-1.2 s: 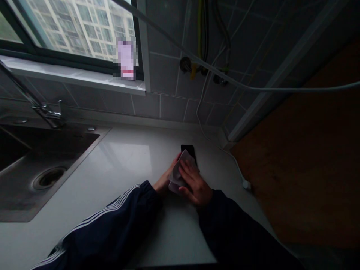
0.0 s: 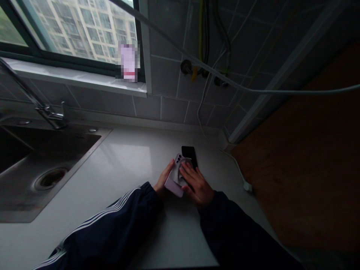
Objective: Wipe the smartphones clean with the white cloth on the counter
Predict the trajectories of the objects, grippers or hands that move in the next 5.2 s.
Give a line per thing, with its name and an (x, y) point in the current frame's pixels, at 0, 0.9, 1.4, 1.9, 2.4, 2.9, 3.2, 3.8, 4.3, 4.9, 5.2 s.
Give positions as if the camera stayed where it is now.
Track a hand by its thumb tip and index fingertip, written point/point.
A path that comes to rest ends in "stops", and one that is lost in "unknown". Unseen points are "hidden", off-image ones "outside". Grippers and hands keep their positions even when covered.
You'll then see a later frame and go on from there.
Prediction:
light purple smartphone: (178, 175) (176, 173) (173, 171) (174, 166) (179, 161) (184, 157) (182, 161) (169, 160) stops
white cloth: (183, 171) (177, 186) (177, 183) (181, 176) (186, 181) (191, 177) (183, 189) (182, 198) (182, 200) (182, 199) (184, 198)
left hand: (174, 160)/(187, 162) (173, 160)/(187, 166) (169, 160)/(181, 162) (169, 156)/(181, 167) (168, 155)/(177, 155) (181, 165)/(170, 150) (181, 165)/(174, 151) (175, 159)/(165, 151) (178, 173)/(165, 147) stops
right hand: (181, 188)/(178, 168) (178, 205)/(172, 185) (179, 209)/(170, 187) (180, 192)/(175, 181) (191, 177)/(186, 172) (190, 172)/(190, 169) (184, 178)/(182, 176) (181, 185)/(179, 186) (181, 187)/(177, 188) (182, 187)/(178, 186) (182, 182)/(180, 182)

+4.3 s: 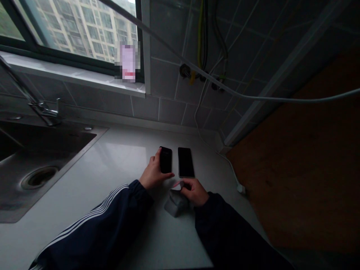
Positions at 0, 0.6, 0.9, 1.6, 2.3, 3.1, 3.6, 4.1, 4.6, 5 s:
black smartphone: (186, 162) (186, 162) (186, 162) (186, 162) (186, 161) (186, 162) (181, 161) (172, 168) (168, 169) (170, 172)
white cloth: (176, 201) (176, 200) (179, 199) (191, 186) (191, 189) (191, 189) (191, 193) (188, 201) (189, 182) (194, 171)
left hand: (173, 174)/(162, 147) (172, 174)/(161, 149) (172, 174)/(162, 148) (183, 177)/(184, 169) (185, 174)/(182, 164) (184, 180)/(181, 158) (172, 158)/(175, 156) (160, 153)/(178, 157) (158, 153)/(177, 160) (164, 156)/(180, 161)
right hand: (176, 188)/(172, 188) (177, 188)/(172, 187) (177, 183)/(175, 183) (192, 166)/(196, 163) (192, 167)/(191, 169) (188, 170)/(188, 172) (188, 170)/(186, 172) (181, 179)/(177, 180) (192, 166)/(190, 169) (195, 164)/(198, 161)

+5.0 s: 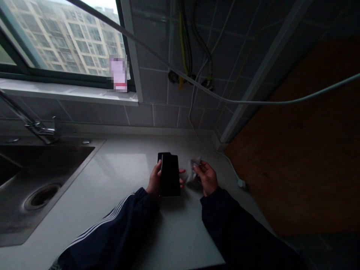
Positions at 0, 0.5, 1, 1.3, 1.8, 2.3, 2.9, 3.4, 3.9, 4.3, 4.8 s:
black smartphone: (170, 175) (171, 177) (173, 179) (171, 177) (170, 176) (169, 174) (172, 179) (173, 181) (176, 184) (177, 186) (178, 187)
white cloth: (193, 172) (192, 177) (193, 174) (192, 173) (191, 174) (192, 178) (201, 166) (180, 181) (179, 181) (179, 178) (174, 190)
left hand: (162, 160)/(179, 164) (166, 162)/(185, 170) (170, 165)/(184, 179) (169, 164)/(180, 175) (169, 164)/(180, 173) (167, 162)/(181, 164) (165, 161)/(184, 167) (167, 163)/(183, 170) (169, 164)/(187, 171) (175, 166)/(191, 173) (172, 165)/(187, 168)
right hand: (193, 165)/(196, 161) (194, 166)/(196, 167) (200, 162)/(201, 163) (199, 163)/(202, 164) (197, 163)/(201, 168) (194, 165)/(197, 166) (209, 158)/(208, 160) (183, 183)/(177, 179) (181, 186)/(175, 173) (181, 185)/(181, 165) (174, 197)/(174, 173)

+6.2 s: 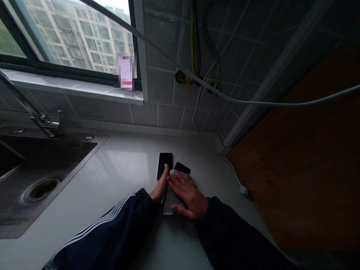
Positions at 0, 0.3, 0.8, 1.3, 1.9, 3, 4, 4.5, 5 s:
white cloth: (177, 191) (181, 181) (180, 180) (177, 199) (177, 189) (180, 185) (182, 182) (180, 188) (179, 187)
left hand: (168, 165)/(183, 174) (173, 165)/(189, 174) (175, 165)/(188, 167) (166, 164)/(183, 168) (167, 165)/(184, 168) (169, 163)/(183, 166) (172, 165)/(184, 172) (172, 165)/(184, 173) (175, 166)/(186, 170)
right hand: (171, 210)/(168, 182) (179, 194)/(176, 171) (179, 192)/(179, 169) (175, 218)/(166, 191) (173, 208)/(170, 179) (178, 193)/(174, 175) (178, 197)/(173, 178) (178, 203)/(171, 183) (179, 192)/(174, 177)

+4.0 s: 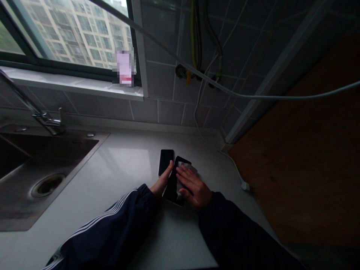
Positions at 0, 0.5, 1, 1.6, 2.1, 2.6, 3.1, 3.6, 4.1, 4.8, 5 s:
black smartphone: (177, 181) (178, 181) (178, 183) (179, 185) (178, 185) (179, 188) (178, 183) (180, 185) (176, 178) stops
white cloth: (184, 178) (182, 184) (181, 183) (177, 194) (176, 193) (183, 175) (176, 192) (183, 173) (181, 182) (178, 185) (176, 192)
left hand: (173, 161)/(185, 168) (174, 162)/(186, 169) (176, 163)/(187, 166) (170, 161)/(185, 165) (169, 161)/(185, 167) (175, 164)/(189, 166) (168, 161)/(186, 166) (173, 162)/(188, 163) (169, 161)/(183, 161) (168, 159)/(183, 160) (165, 159)/(181, 160)
right hand: (180, 193)/(175, 174) (179, 199)/(173, 179) (180, 188)/(176, 173) (174, 205)/(169, 184) (174, 214)/(168, 185) (181, 186)/(182, 165) (177, 205)/(169, 184) (182, 184)/(184, 164) (182, 186)/(176, 174) (185, 195)/(177, 190) (179, 209)/(171, 197)

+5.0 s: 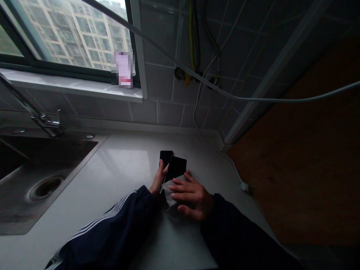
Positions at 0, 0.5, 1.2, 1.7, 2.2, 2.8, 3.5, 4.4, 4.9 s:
black smartphone: (175, 178) (174, 180) (177, 178) (177, 179) (177, 182) (177, 182) (176, 182) (177, 182) (178, 186)
white cloth: (175, 194) (178, 181) (177, 196) (177, 194) (176, 185) (176, 184) (176, 185) (180, 175) (183, 175)
left hand: (164, 160)/(181, 161) (163, 160)/(182, 162) (165, 161)/(185, 163) (168, 161)/(186, 164) (170, 161)/(185, 165) (171, 160)/(185, 165) (171, 161)/(184, 166) (171, 162)/(183, 163) (174, 165)/(186, 167)
right hand: (179, 211)/(170, 198) (176, 195)/(175, 172) (172, 218)/(166, 191) (176, 210)/(169, 188) (176, 197)/(174, 175) (176, 197)/(174, 175) (177, 196)/(174, 174) (179, 191)/(174, 176) (179, 189)/(180, 168)

